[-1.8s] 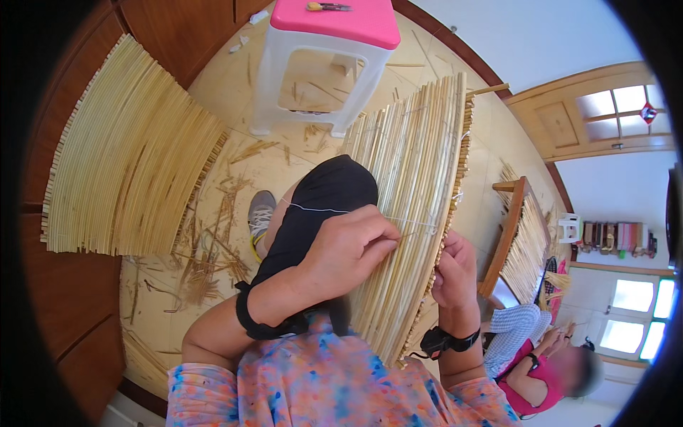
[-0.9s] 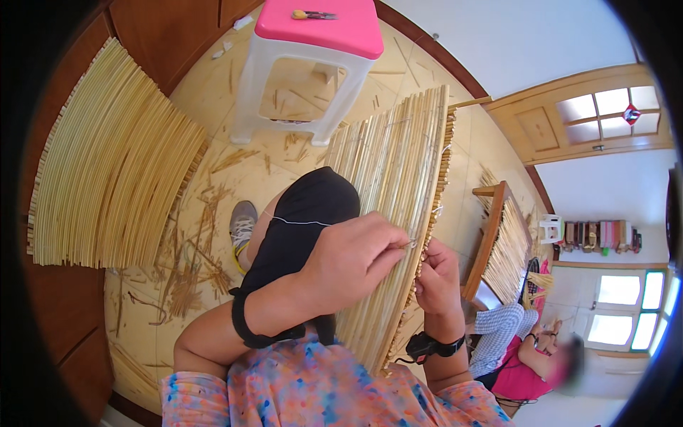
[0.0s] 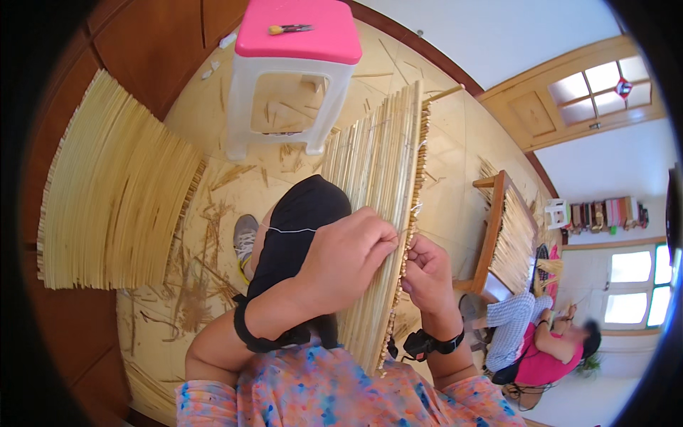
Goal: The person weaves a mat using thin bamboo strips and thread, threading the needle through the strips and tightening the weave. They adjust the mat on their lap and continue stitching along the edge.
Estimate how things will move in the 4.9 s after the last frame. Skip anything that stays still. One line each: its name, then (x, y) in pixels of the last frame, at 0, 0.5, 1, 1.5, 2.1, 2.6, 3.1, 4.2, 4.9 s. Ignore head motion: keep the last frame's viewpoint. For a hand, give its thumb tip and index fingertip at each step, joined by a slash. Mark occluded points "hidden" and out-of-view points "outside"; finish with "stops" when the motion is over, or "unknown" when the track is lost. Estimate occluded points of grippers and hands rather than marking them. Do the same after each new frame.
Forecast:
bamboo strip mat with white stitching: (376, 192) (374, 216) (405, 215) (388, 210) (379, 209) (368, 199) (342, 181) (334, 190) (323, 177)
needle with white thread: (402, 234) (359, 246) (392, 258) (374, 257) (397, 176) (294, 161) (191, 284) (212, 277) (243, 277)
left hand: (390, 246)/(388, 239) (356, 244)/(356, 246) (406, 272)/(403, 269) (376, 260)/(374, 270) (393, 183)/(387, 189) (291, 151)/(297, 158) (163, 282)/(176, 278) (187, 271)/(194, 254) (228, 264)/(233, 263)
right hand: (392, 260)/(392, 253) (366, 261)/(367, 259) (377, 266)/(373, 260) (366, 267)/(364, 264) (354, 262)/(349, 258) (347, 308)/(345, 300) (399, 278)/(383, 266) (406, 240)/(393, 220) (393, 251)/(388, 232)

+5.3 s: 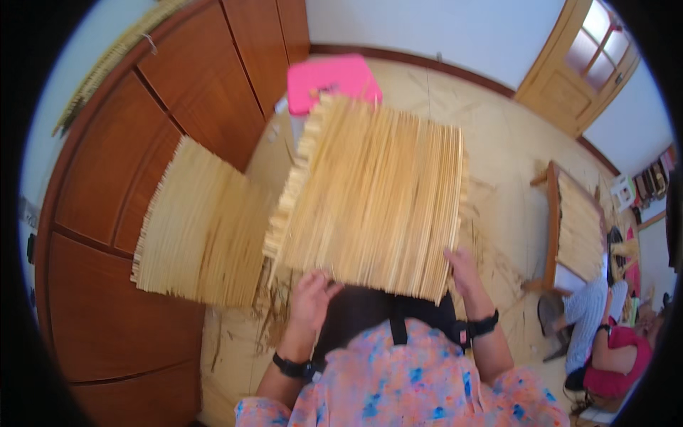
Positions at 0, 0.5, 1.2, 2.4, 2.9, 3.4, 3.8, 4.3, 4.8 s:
bamboo strip mat with white stitching: (370, 194) (367, 210) (364, 205) (370, 203) (380, 208) (375, 211) stops
needle with white thread: (321, 282) (331, 284) (322, 272) (359, 274) (351, 274) (346, 274) (339, 277) (342, 272) (343, 273)
left hand: (317, 278)/(318, 275) (317, 282)/(321, 281) (310, 271)/(314, 269) (353, 281)/(353, 276) (344, 275)/(338, 275) (340, 279)/(334, 279) (334, 281)/(330, 284) (341, 275)/(337, 279) (345, 303)/(340, 304)
right hand: (442, 250)/(437, 246) (420, 261)/(426, 239) (371, 262)/(373, 258) (374, 275)/(377, 271) (386, 275)/(385, 261) (366, 295)/(353, 264) (366, 299)/(352, 265) unknown

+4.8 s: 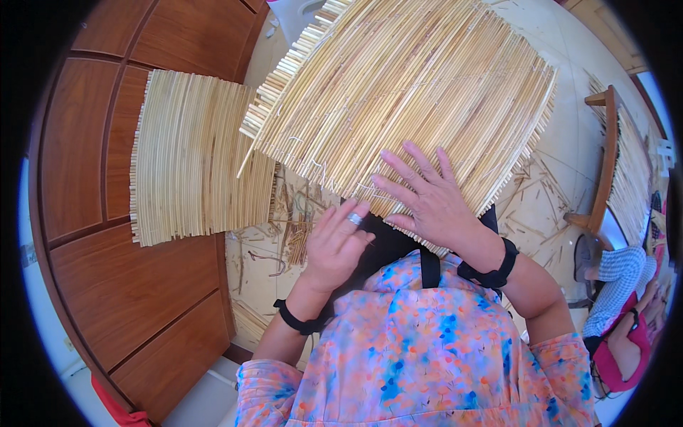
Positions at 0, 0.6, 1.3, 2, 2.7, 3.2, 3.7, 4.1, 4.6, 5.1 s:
left hand: (366, 232)/(358, 235) (365, 236)/(357, 238) (355, 232)/(350, 233) (363, 243)/(354, 240) (354, 239)/(348, 237) (358, 239)/(352, 232) (357, 239)/(352, 235) (360, 243)/(355, 234) stops

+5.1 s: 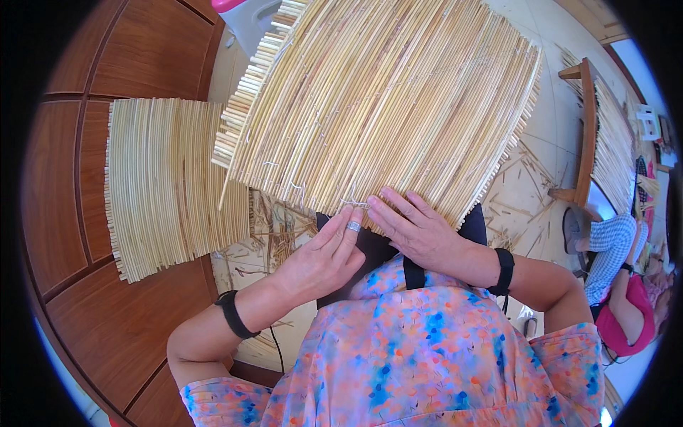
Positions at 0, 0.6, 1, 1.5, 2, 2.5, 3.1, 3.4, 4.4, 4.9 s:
right hand: (395, 235)/(373, 211) (395, 235)/(371, 210) (393, 234)/(372, 211) (402, 255)/(375, 216) (403, 255)/(378, 220) (401, 257)/(375, 221) (402, 258)/(375, 222) (404, 260)/(377, 224) (381, 245)/(362, 195) (385, 253)/(362, 197)

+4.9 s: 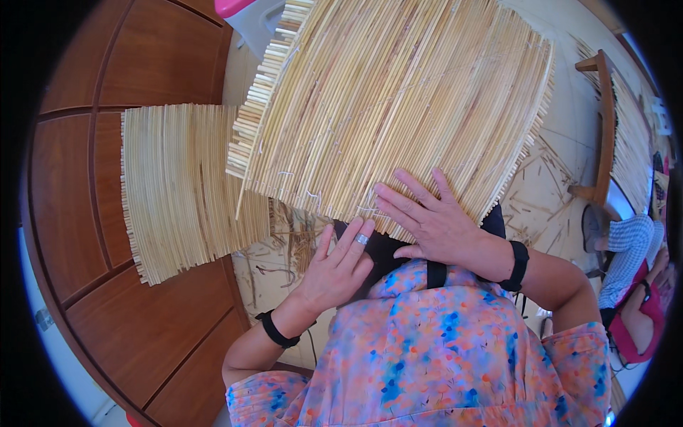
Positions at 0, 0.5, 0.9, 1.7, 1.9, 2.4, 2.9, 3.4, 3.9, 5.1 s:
bamboo strip mat with white stitching: (388, 109) (397, 106) (396, 104) (400, 110) (400, 110) (409, 104) (398, 98) (393, 102) (351, 86) (370, 91)
needle with white thread: (365, 209) (366, 210) (368, 211) (373, 220) stops
left hand: (362, 262)/(356, 265) (361, 260)/(356, 260) (359, 255)/(352, 258) (372, 260)/(369, 256) (334, 242)/(333, 238) (213, 215)/(217, 211) (238, 124)/(241, 128) (240, 169)/(242, 175) (252, 202)/(257, 204) (286, 212)/(295, 217)
right hand: (400, 256)/(376, 201) (399, 253)/(376, 201) (426, 245)/(410, 211) (467, 228)/(470, 217) (496, 195)/(503, 182) (497, 168)/(485, 164) (488, 165)/(478, 161) (488, 162)/(484, 169) (460, 74)/(455, 69) (436, 173)/(419, 179)

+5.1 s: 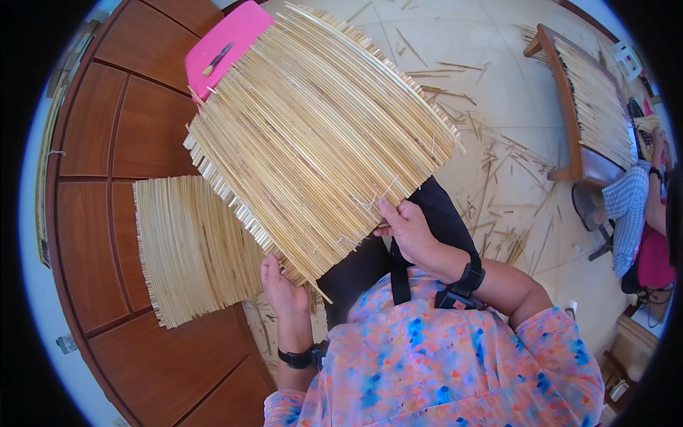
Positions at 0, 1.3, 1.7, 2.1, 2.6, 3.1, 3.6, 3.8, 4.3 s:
left hand: (269, 253)/(276, 257) (365, 254)/(360, 252) (362, 254)/(360, 249) (363, 256)/(360, 251) (365, 253)/(361, 249) (364, 250)/(359, 246) (366, 244)/(364, 240) stops
right hand: (380, 199)/(370, 208) (373, 222)/(368, 228) (373, 222)/(378, 240) (374, 223)/(377, 239) (379, 212)/(378, 232) (379, 209)/(376, 226) (379, 207)/(375, 222) (379, 206)/(375, 220) (380, 211)/(380, 224)

